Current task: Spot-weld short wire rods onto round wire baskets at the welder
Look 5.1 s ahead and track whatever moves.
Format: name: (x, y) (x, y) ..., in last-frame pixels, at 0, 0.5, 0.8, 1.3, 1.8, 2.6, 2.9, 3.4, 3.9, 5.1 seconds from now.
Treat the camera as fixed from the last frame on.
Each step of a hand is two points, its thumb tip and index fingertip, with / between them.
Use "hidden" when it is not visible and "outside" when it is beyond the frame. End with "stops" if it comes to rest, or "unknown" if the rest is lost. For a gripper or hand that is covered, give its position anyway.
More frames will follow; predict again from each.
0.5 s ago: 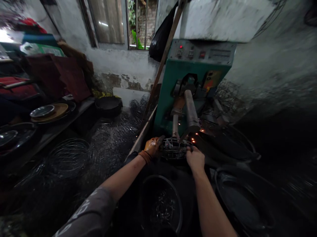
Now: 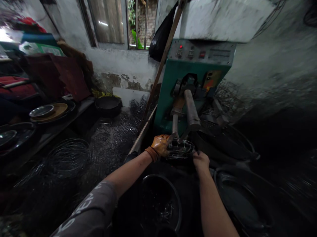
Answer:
round wire basket: (179, 149) (179, 149) (174, 148) (176, 148) (180, 148) (172, 149) (173, 148) (175, 148) stops
left hand: (173, 152)/(174, 137) (172, 153)/(172, 134) (163, 153)/(161, 137) (164, 152)/(164, 137) (172, 152)/(172, 136) (163, 153)/(159, 137) (161, 153)/(159, 139) (162, 152)/(161, 137) (170, 152)/(168, 137) (165, 153)/(160, 134)
right hand: (194, 151)/(192, 155) (195, 152)/(195, 156) (185, 149)/(185, 151) (189, 150)/(189, 151) (192, 151)/(191, 153) (183, 147)/(184, 149) (189, 146)/(191, 148) (191, 148)/(192, 150) (196, 151)/(195, 154) (198, 156)/(200, 160)

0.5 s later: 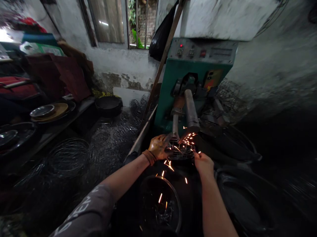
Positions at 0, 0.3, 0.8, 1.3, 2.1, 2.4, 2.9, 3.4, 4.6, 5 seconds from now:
round wire basket: (179, 149) (174, 148) (176, 148) (181, 148) (172, 149) (173, 148) (175, 149) (179, 150) (177, 149) (175, 148)
left hand: (172, 153)/(171, 134) (163, 153)/(161, 137) (164, 152)/(164, 137) (172, 152)/(172, 136) (163, 153)/(159, 137) (160, 153)/(159, 139) (162, 153)/(161, 137) (170, 152)/(168, 137) (165, 153)/(160, 134) (162, 151)/(160, 137)
right hand: (196, 152)/(195, 156) (185, 149)/(186, 151) (189, 150)/(189, 151) (193, 151)/(192, 154) (183, 148)/(184, 149) (189, 146)/(191, 148) (191, 148)/(192, 150) (196, 151)/(195, 154) (199, 156)/(200, 161) (177, 148)/(178, 149)

